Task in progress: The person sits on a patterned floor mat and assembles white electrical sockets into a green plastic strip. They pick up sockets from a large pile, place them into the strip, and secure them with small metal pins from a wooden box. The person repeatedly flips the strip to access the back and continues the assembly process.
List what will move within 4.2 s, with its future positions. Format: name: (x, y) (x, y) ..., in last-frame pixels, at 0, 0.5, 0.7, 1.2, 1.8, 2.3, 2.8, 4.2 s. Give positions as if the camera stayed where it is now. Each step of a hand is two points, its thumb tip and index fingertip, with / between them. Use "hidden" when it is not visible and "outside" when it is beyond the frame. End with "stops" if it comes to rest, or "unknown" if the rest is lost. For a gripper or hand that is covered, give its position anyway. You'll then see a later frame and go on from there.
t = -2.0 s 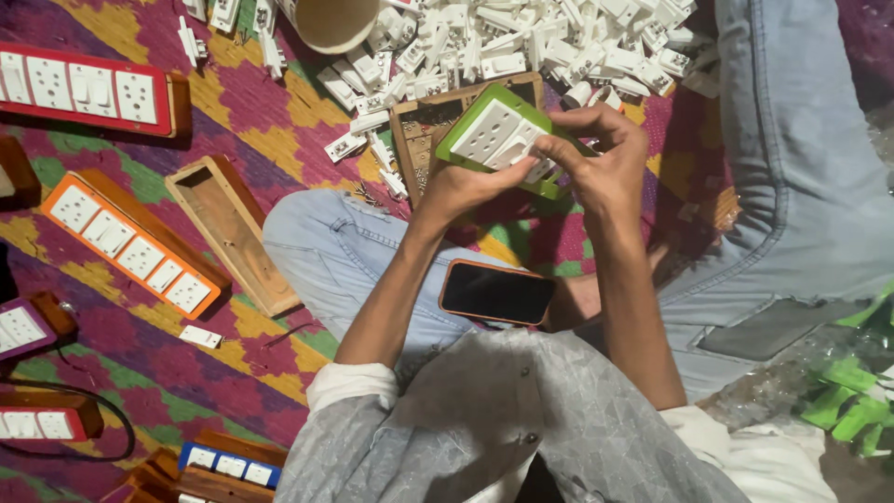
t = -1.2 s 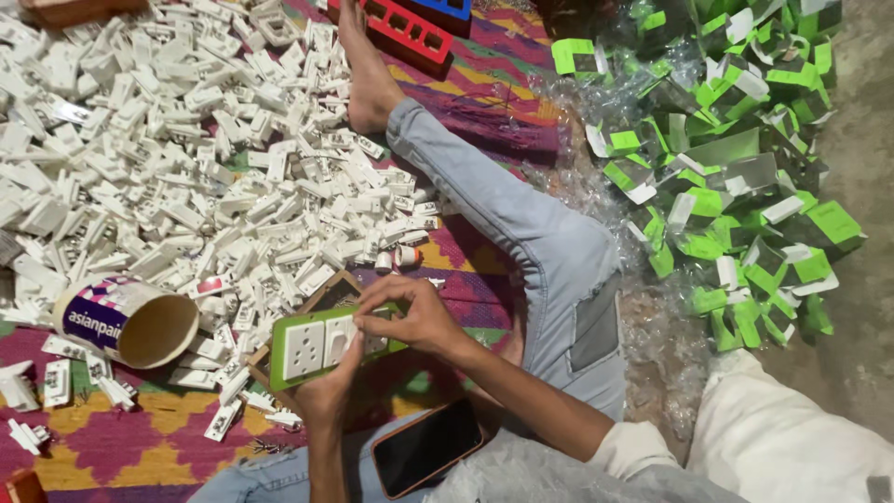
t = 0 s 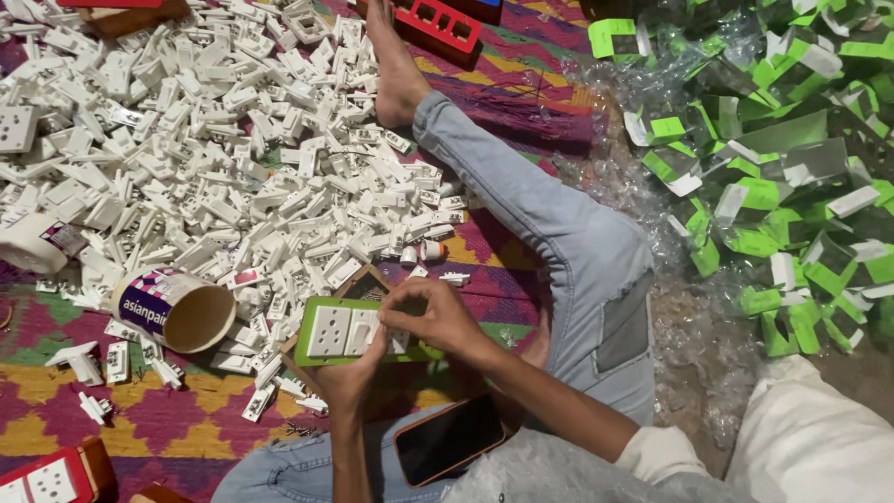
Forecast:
green plastic socket strip: (366, 333) (364, 334) (363, 333) (368, 340) (370, 349) (375, 349) (367, 350) (366, 351)
left hand: (378, 324)/(348, 312) (376, 325)/(353, 316) (376, 325)/(356, 315) (381, 330)/(351, 319) (360, 333)/(350, 331) (366, 335)/(339, 320) (371, 336)/(360, 327) (371, 339)/(367, 315)
right hand: (384, 317)/(385, 311) (381, 325)/(381, 318) (382, 327)/(383, 319) (383, 323)/(388, 320) (383, 333)/(382, 331) (389, 332)/(392, 327) (383, 333)/(369, 324) (382, 338)/(370, 338)

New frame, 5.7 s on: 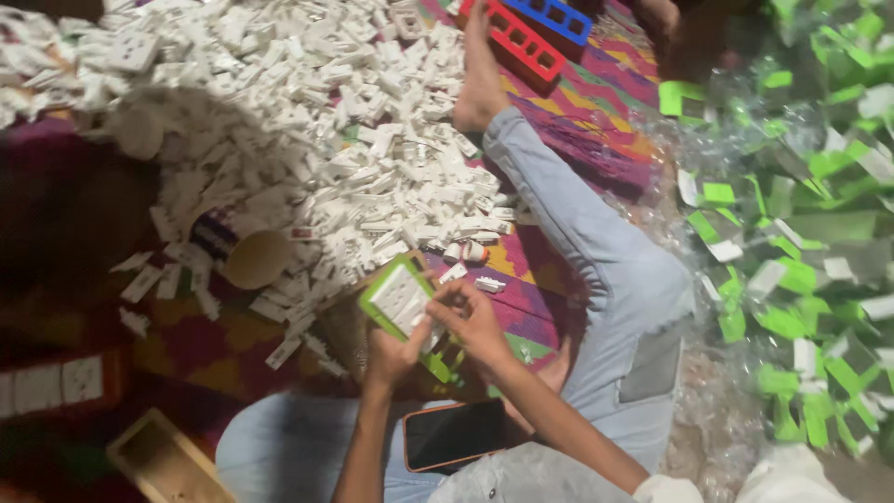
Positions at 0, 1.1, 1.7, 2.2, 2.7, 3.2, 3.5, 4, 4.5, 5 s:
green plastic socket strip: (415, 316) (427, 327) (408, 321) (457, 303) (506, 314) (334, 314) (330, 324) (315, 293) (310, 264) (329, 255)
left hand: (429, 319)/(427, 291) (437, 325)/(442, 290) (418, 312)/(409, 298) (458, 336)/(431, 286) (483, 360)/(470, 303) (353, 317)/(305, 300) (351, 314)/(294, 308) (277, 303)/(325, 269) (286, 300)/(332, 258) (307, 294)/(358, 258)
right hand: (433, 307)/(437, 297) (443, 315)/(443, 306) (444, 323)/(441, 330) (488, 295)/(487, 289) (524, 284)/(523, 278) (446, 316)/(445, 300) (403, 336)/(400, 322) (392, 344)/(387, 333) (391, 342)/(385, 329) (422, 312)/(424, 305)

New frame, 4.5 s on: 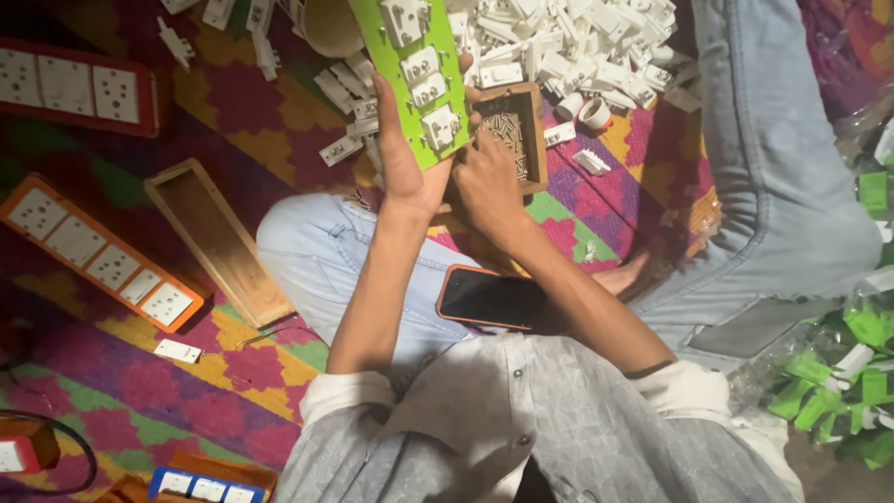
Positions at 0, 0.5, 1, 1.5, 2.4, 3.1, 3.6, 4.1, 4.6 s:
green plastic socket strip: (411, 42) (439, 39) (507, 82) (530, 107) (534, 104) (538, 94) (552, 102) (516, 83) (518, 85)
left hand: (372, 81)/(437, 46) (400, 83)/(468, 59) (460, 113)/(526, 103) (482, 128)/(534, 126) (486, 130)/(533, 123) (487, 129)/(531, 122) (502, 136)/(541, 131) (472, 121)/(519, 103) (466, 120)/(519, 112)
right hand: (458, 177)/(456, 159) (512, 158)/(518, 152) (574, 144)/(580, 129) (556, 139)/(564, 127) (555, 140)/(565, 128) (554, 148)/(561, 125) (561, 132)/(579, 140) (530, 150)/(541, 127) (528, 149)/(554, 131)

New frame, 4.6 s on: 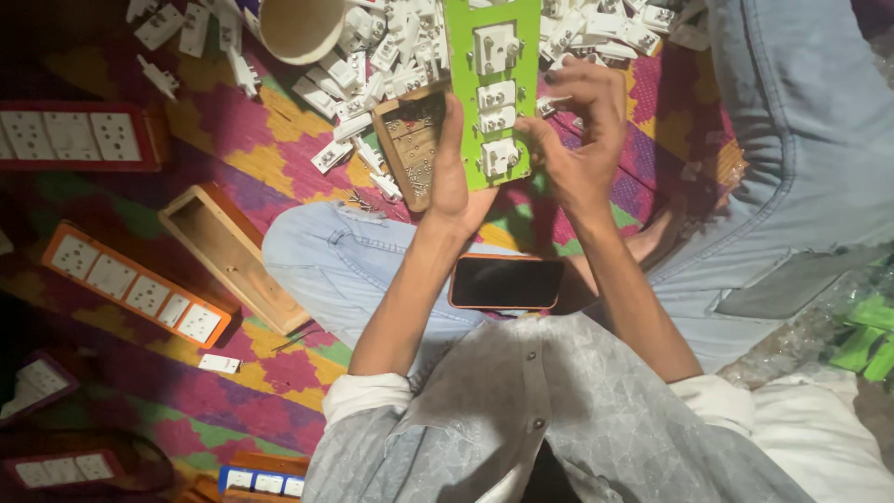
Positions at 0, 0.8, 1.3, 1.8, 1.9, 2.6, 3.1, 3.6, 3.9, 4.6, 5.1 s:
green plastic socket strip: (494, 56) (488, 47) (483, 44) (494, 48) (494, 49) (490, 50) (464, 33) (468, 32) (470, 35) (469, 27) (476, 28)
left hand: (446, 103)/(502, 83) (443, 95)/(499, 73) (444, 101)/(486, 74) (449, 96)/(495, 70) (450, 96)/(496, 71) (450, 98)/(494, 74) (431, 108)/(471, 77) (428, 109)/(467, 76) (430, 104)/(467, 74) (431, 96)/(492, 67) (442, 87)/(491, 55)
right hand: (516, 122)/(540, 98) (515, 123)/(525, 89) (528, 115)/(527, 104) (529, 120)/(539, 107) (530, 125)/(545, 95) (529, 123)/(534, 93) (506, 143)/(515, 96) (509, 143)/(510, 104) (511, 143)/(513, 107) outside outside

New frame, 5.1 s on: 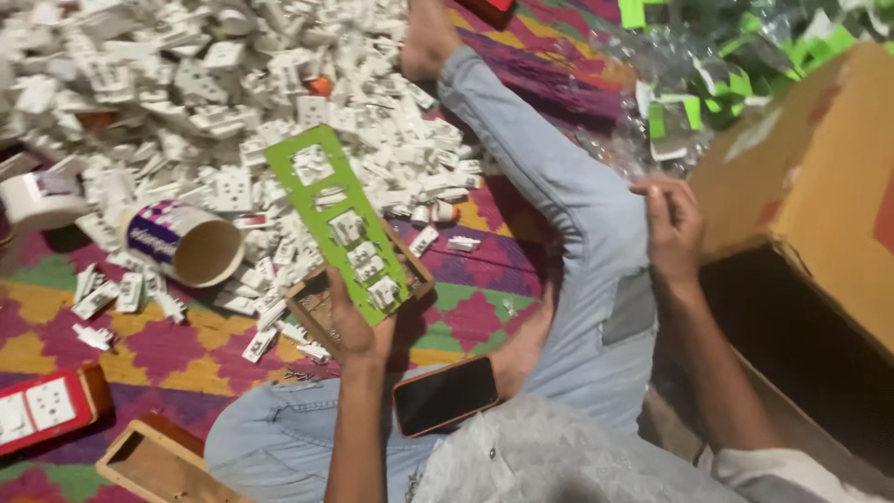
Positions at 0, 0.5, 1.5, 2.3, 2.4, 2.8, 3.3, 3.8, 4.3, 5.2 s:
green plastic socket strip: (341, 224) (349, 227) (388, 246) (371, 260) (363, 260) (344, 260) (300, 275) (315, 254) (317, 253) (361, 246)
left hand: (327, 270)/(361, 234) (334, 270)/(366, 238) (381, 279)/(383, 249) (392, 273)/(398, 254) (385, 271)/(390, 254) (367, 271)/(376, 255) (312, 275)/(319, 257) (349, 268)/(341, 254) (346, 265)/(338, 251) (382, 258)/(383, 245)
right hand: (654, 186)/(637, 189) (643, 195)/(631, 196) (406, 301)/(415, 239) (424, 287)/(419, 285) (431, 268)/(427, 287) (444, 254)/(424, 277) (410, 297)/(400, 282) (399, 294)/(381, 276) (404, 293)/(394, 282) (428, 265)/(416, 254)

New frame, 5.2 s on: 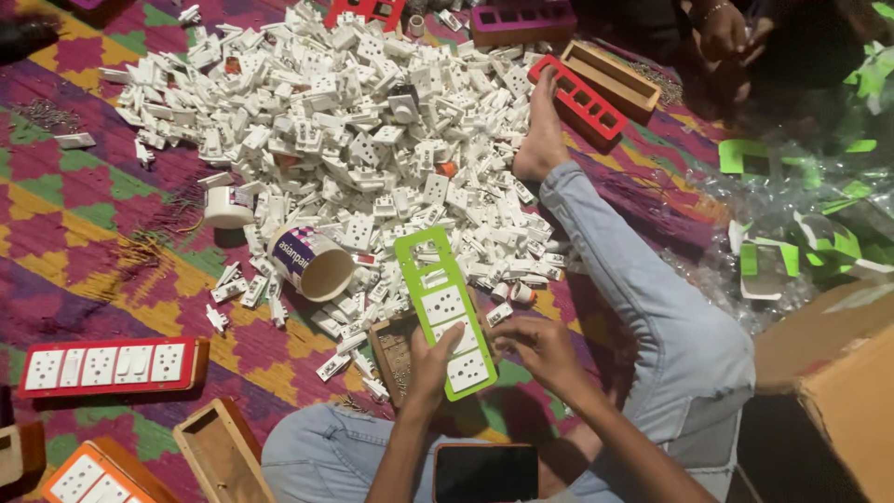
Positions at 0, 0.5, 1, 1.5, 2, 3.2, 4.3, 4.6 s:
green plastic socket strip: (444, 310) (448, 312) (468, 337) (472, 322) (472, 324) (463, 320) (521, 398) (478, 330)
left hand: (460, 326)/(463, 315) (465, 344)/(468, 331) (475, 359)/(481, 345) (478, 351)/(486, 342) (477, 349)/(485, 342) (469, 345)/(471, 327) (509, 435)/(525, 376) (482, 370)/(464, 324)
right hand: (501, 343)/(492, 331) (515, 344)/(516, 343) (495, 358)/(502, 350) (491, 346)/(501, 340) (490, 343)/(503, 331) (503, 342)/(489, 347) (597, 332)/(614, 335) (542, 69)/(569, 69)

